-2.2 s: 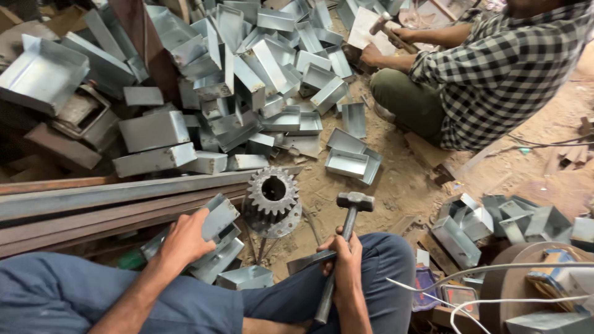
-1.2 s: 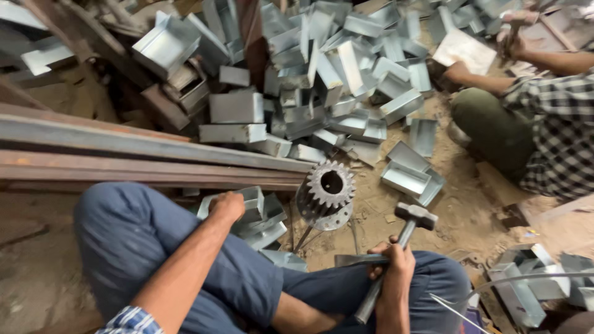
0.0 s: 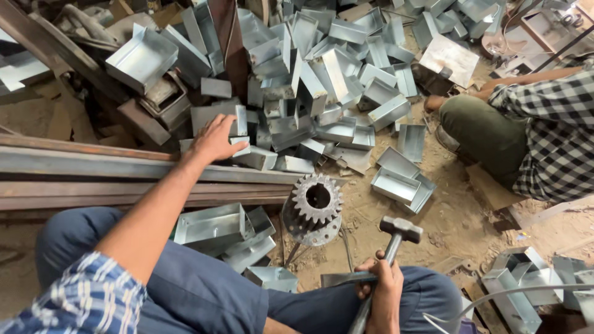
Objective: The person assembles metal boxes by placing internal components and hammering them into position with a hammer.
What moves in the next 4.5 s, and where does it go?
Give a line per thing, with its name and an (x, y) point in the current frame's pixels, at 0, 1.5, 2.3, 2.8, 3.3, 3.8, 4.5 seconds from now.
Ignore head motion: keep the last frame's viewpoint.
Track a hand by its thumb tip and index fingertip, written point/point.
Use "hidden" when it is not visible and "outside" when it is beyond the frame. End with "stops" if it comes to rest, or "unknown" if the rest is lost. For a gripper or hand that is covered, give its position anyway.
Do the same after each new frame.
steel chisel: (347, 278) (347, 269) (342, 274) (341, 271) (340, 270) stops
galvanized metal box: (215, 147) (324, 193) (322, 201) (319, 202) (318, 210) (306, 195) (300, 203)
left hand: (246, 140)/(236, 112) (303, 211)/(309, 216) (305, 177)/(293, 148) (311, 179)/(314, 177) (312, 191)/(305, 172) (287, 178)/(276, 185) (289, 178)/(278, 182)

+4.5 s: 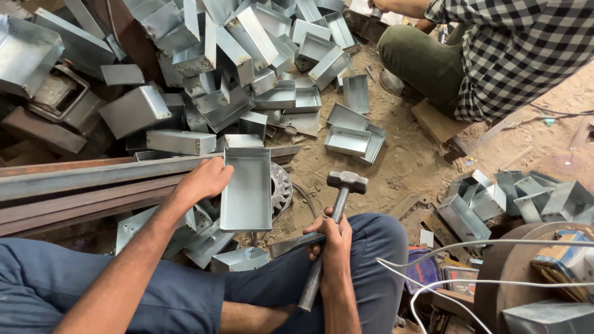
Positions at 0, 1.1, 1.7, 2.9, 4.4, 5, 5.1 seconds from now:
small sledge hammer: (335, 220) (331, 216) (342, 218) (334, 215) (331, 218) (323, 215) (315, 212)
steel chisel: (296, 243) (295, 235) (264, 160) (258, 162) (262, 163) (264, 167) (264, 168)
galvanized metal box: (247, 189) (262, 186) stops
left hand: (228, 166)/(220, 174) (290, 245)/(297, 229) (273, 178)/(266, 162) (268, 174)/(263, 166) (267, 179)/(263, 169) stops
right hand: (327, 218)/(326, 209) (310, 220)/(319, 215) (339, 213)/(331, 211) (330, 207)/(327, 223) (325, 205)/(324, 223) (319, 208)/(314, 220) (311, 210)/(309, 224)

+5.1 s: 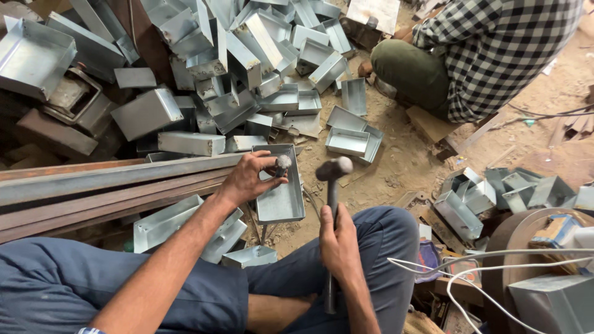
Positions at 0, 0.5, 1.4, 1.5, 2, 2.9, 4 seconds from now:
small sledge hammer: (332, 209) (346, 181) (329, 234) (327, 233) (328, 232) (326, 231) (297, 214)
left hand: (288, 181)/(280, 173) (291, 186)/(283, 178) (285, 180)/(281, 161) (286, 181)/(279, 162) (288, 182)/(282, 167) (290, 186)/(285, 160) (288, 185)/(284, 175)
right hand: (328, 207)/(326, 221) (311, 192)/(314, 195) (326, 229)/(318, 240) (324, 228)/(317, 240) (325, 228)/(319, 242) (324, 228)/(316, 241) (285, 227)/(297, 220)

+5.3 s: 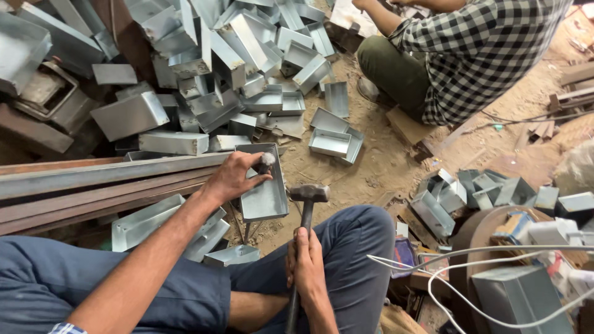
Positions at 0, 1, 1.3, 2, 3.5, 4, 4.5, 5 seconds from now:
small sledge hammer: (303, 234) (300, 221) (295, 196) (299, 179) (312, 219) (288, 187) (289, 182) (292, 192)
right hand: (303, 229)/(294, 241) (300, 220)/(293, 236) (290, 199)/(292, 211) (293, 184)/(302, 192) (313, 217)/(300, 229) (281, 191)/(288, 203) (284, 189)/(294, 193) (289, 194)/(292, 207)

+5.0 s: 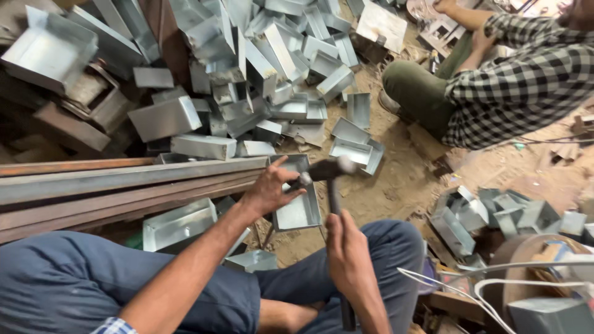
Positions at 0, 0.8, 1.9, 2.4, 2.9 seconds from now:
small sledge hammer: (335, 212) (349, 241) (356, 189) (348, 190) (341, 202)
right hand: (333, 214)/(333, 226) (349, 239)/(337, 251) (345, 204)/(340, 213) (339, 206)/(337, 212) (332, 213)/(334, 219)

